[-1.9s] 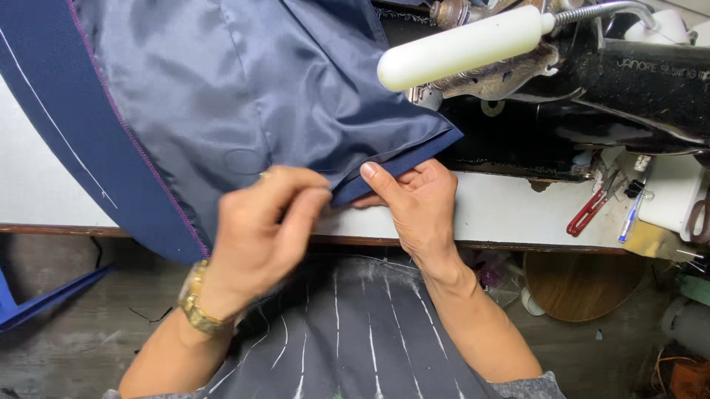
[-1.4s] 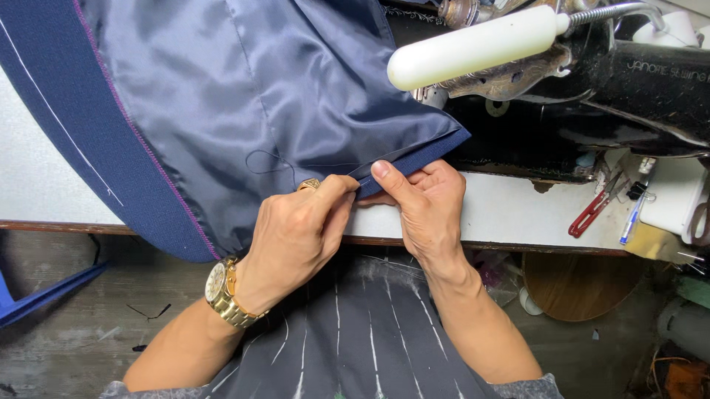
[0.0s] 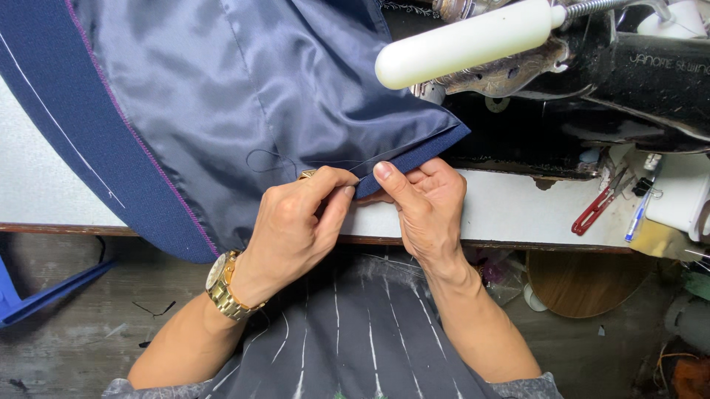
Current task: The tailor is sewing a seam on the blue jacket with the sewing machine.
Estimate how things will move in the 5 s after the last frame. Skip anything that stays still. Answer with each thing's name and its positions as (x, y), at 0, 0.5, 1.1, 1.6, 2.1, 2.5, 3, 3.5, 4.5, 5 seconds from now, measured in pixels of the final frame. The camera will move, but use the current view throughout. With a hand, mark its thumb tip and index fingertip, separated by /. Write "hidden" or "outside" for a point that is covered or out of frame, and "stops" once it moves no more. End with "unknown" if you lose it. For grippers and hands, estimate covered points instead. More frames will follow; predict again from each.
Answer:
blue lined jacket: (238, 111) (244, 112) (243, 112) (244, 112) (238, 117) (240, 126) (232, 122) (234, 92) (241, 89) (236, 92)
hand sewing needle with thread: (358, 181) (362, 183) (359, 186) (378, 182) (163, 283) (24, 319) (14, 295) (354, 188) (359, 186) (364, 180)
left hand: (347, 189)/(354, 185) (346, 186)/(355, 191) (341, 189)/(348, 195) (365, 188)/(373, 193) outside/(50, 300) outside/(5, 357) outside (354, 196)/(346, 187) (345, 189)/(356, 190) (350, 189)/(360, 188)
right hand: (379, 167)/(384, 168) (376, 173)/(380, 163) (379, 172)/(386, 160) (379, 177)/(380, 173) (388, 172)/(392, 175) (399, 177)/(401, 193) (411, 178)/(418, 202) (380, 163)/(389, 166) (378, 161)/(386, 162) (396, 153)/(390, 167)

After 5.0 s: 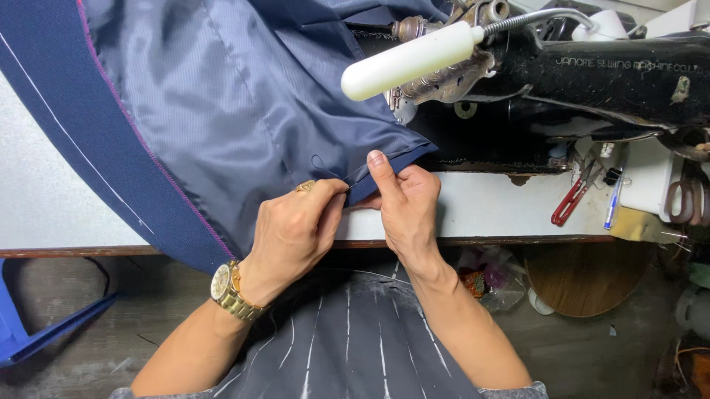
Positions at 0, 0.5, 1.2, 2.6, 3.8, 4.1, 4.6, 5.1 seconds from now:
left hand: (339, 193)/(348, 191) (330, 185)/(333, 196) (334, 203)/(343, 201) (340, 191)/(347, 198) (341, 191)/(350, 197) (342, 189)/(351, 196) (343, 189)/(350, 198) (339, 202)/(341, 202)
right hand: (381, 161)/(376, 175) (359, 178)/(365, 172) (358, 167)/(368, 161) (372, 170)/(379, 166) (373, 172)/(378, 164) (371, 172)/(378, 166) (367, 172)/(371, 168) (378, 175)/(380, 170)

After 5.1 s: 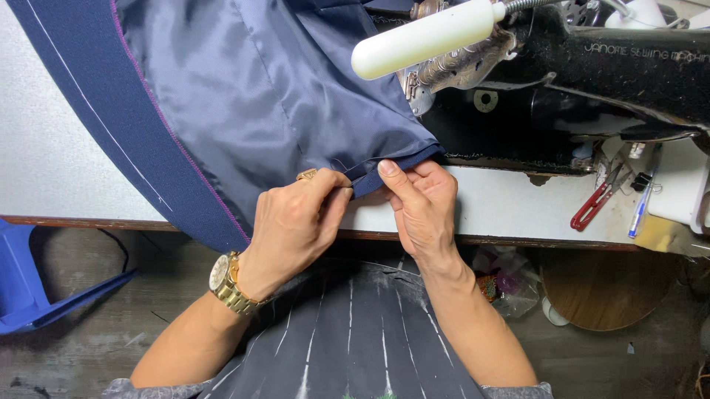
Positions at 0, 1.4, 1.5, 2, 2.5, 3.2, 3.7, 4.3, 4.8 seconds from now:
blue lined jacket: (250, 105) (251, 106) (252, 108) (252, 133) (253, 135) (273, 116) stops
hand sewing needle with thread: (354, 184) (302, 184) (257, 191) (126, 290) (241, 227) (355, 164) (373, 172) (395, 181) (395, 185)
left hand: (345, 189)/(347, 189) (296, 188)/(298, 189) (249, 196)/(255, 190) (21, 311)/(93, 322) (174, 198)/(110, 164) (370, 183)/(364, 188) (370, 206)/(392, 175) (382, 195)/(395, 189) (382, 196)/(390, 195)
right hand: (388, 166)/(390, 161) (393, 157)/(394, 155) (409, 156)/(399, 162) (415, 155)/(411, 185) (352, 186)/(382, 219) (395, 193)/(396, 190) (383, 171)/(413, 193) (408, 158)/(398, 175) (413, 168)/(411, 173)

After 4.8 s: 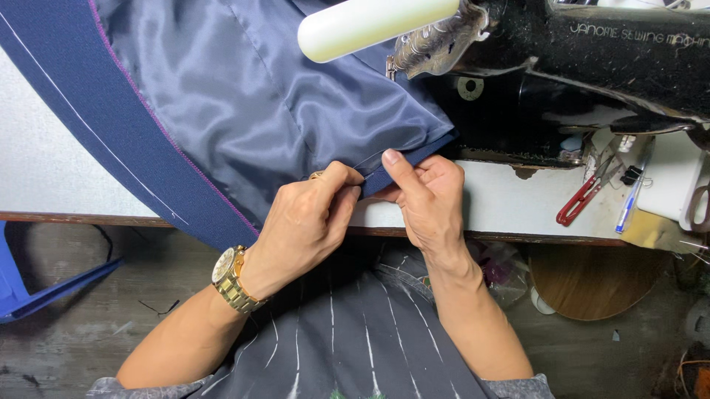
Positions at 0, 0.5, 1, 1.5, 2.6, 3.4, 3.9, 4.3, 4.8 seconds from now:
left hand: (354, 188)/(361, 188) (357, 184)/(359, 189) (358, 182)/(360, 189) (360, 181)/(363, 191) (363, 181)/(366, 190) (363, 184)/(367, 190) (366, 181)/(369, 190) stops

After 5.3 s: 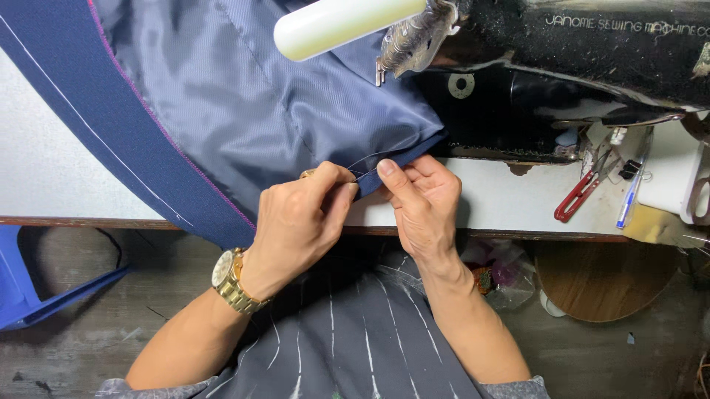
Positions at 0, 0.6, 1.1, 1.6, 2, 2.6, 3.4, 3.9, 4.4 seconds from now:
blue lined jacket: (238, 102) (241, 109) (240, 110) (228, 142) (230, 141) (226, 122) (226, 118) (223, 118) (232, 113)
hand sewing needle with thread: (359, 177) (360, 193) (266, 238) (89, 324) outside (154, 260) (295, 201) hidden hidden
left hand: (349, 185)/(351, 185) (343, 199)/(357, 197) (372, 201)/(369, 200) (91, 344)/(111, 311) outside (287, 225)/(289, 193) (289, 212)/(294, 199) (334, 181)/(330, 190) (337, 221)/(342, 195)
right hand: (384, 166)/(386, 155) (379, 176)/(384, 163) (369, 179)/(367, 181) (389, 179)/(396, 215) (393, 177)/(395, 210) (355, 166)/(366, 158) (371, 159)/(373, 166) (351, 176)/(366, 172) (360, 168)/(367, 170)

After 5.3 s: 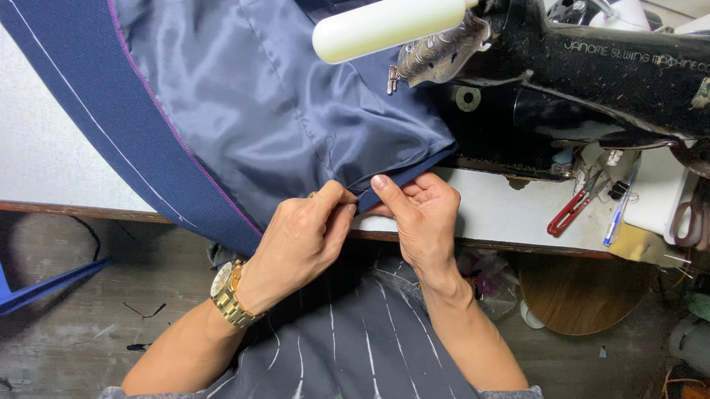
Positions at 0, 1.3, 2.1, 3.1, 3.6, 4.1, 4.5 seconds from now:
left hand: (347, 209)/(352, 208) (354, 202)/(357, 207) (355, 200)/(359, 208) (357, 198)/(362, 209) (359, 198)/(360, 209) (343, 205)/(348, 210) (362, 203)/(370, 201)
right hand: (378, 178)/(385, 174) (378, 178)/(384, 174) (379, 179)/(386, 177) (379, 177)/(385, 180) (380, 182)/(383, 179) (391, 190)/(394, 185) (382, 187)/(386, 181)

